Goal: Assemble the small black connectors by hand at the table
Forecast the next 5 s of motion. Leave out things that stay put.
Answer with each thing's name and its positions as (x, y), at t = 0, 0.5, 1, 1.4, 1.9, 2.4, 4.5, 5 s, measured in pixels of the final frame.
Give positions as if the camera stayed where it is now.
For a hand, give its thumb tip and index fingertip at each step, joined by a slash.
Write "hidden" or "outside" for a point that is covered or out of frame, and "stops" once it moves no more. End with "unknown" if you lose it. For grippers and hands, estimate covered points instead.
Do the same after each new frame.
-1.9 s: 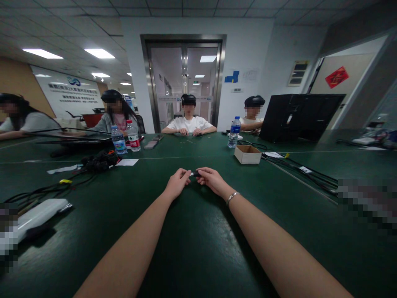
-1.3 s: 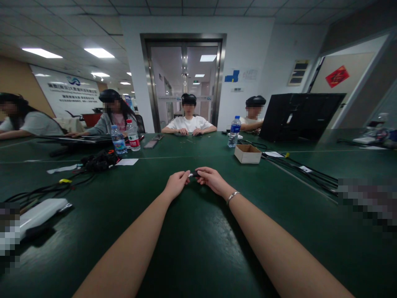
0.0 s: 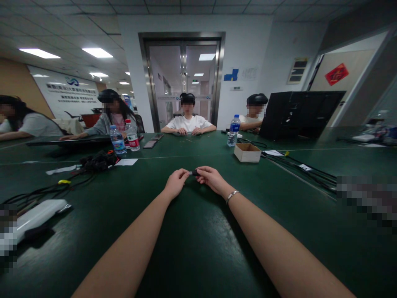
left hand: (189, 173)/(190, 176) (190, 176)/(189, 170) (190, 174)/(189, 173) (189, 170)/(188, 178) (190, 173)/(189, 176) (190, 172)/(194, 176) (75, 215)/(83, 210) (154, 179)/(158, 180)
right hand: (196, 171)/(196, 170) (196, 170)/(196, 170) (196, 170)/(196, 171) (196, 171)/(195, 171) (193, 177)/(195, 174) (218, 175)/(219, 175) (306, 177)/(314, 180) (218, 176)/(217, 172)

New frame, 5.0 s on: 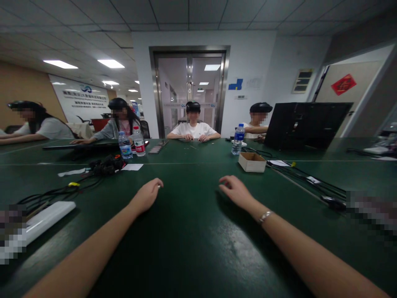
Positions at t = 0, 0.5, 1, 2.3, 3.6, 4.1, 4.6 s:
small silver metal connector fitting: hidden (188, 177) (192, 177) (191, 184) stops
left hand: (159, 186)/(163, 187) (185, 172)/(188, 175) (192, 175)/(188, 175) (192, 186)/(191, 182) (191, 184)/(190, 177) (192, 185)/(191, 182) (191, 180)/(189, 189)
right hand: (222, 186)/(222, 181) (190, 188)/(192, 183) (200, 185)/(202, 181) (198, 189)/(198, 180) (198, 182)/(199, 180) stops

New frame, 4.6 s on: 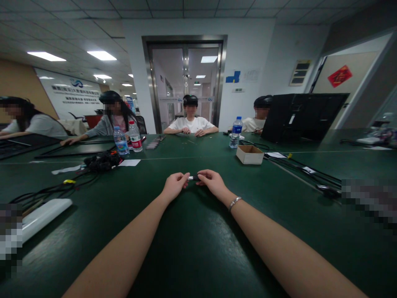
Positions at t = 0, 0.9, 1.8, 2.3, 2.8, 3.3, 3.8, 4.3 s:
left hand: (190, 174)/(188, 182) (191, 175)/(191, 178) (190, 172)/(190, 185) (189, 171)/(189, 184) (189, 173)/(189, 181) (192, 176)/(191, 175) (190, 174)/(189, 180) (189, 172)/(187, 183)

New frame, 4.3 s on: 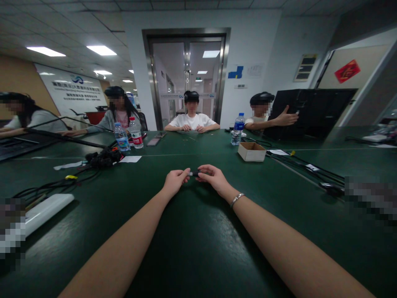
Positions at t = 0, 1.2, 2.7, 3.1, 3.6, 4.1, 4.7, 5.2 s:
left hand: (190, 169)/(188, 179) (193, 175)/(192, 171) (188, 174)/(187, 168) (188, 175)/(187, 169) (188, 174)/(188, 170) (189, 173)/(189, 172) (192, 177)/(191, 173) (193, 174)/(191, 175)

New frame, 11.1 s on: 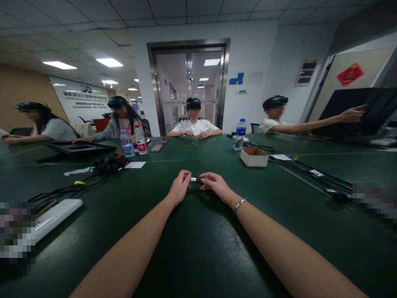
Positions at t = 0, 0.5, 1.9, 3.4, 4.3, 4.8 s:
left hand: (191, 175)/(192, 176) (192, 177)/(192, 183) (195, 175)/(195, 181) (189, 168)/(192, 173) (91, 209)/(88, 214) unknown
right hand: (200, 180)/(199, 177) (200, 182)/(200, 178) (203, 182)/(202, 176) (192, 180)/(195, 171) (291, 175)/(292, 174) (326, 191)/(326, 187)

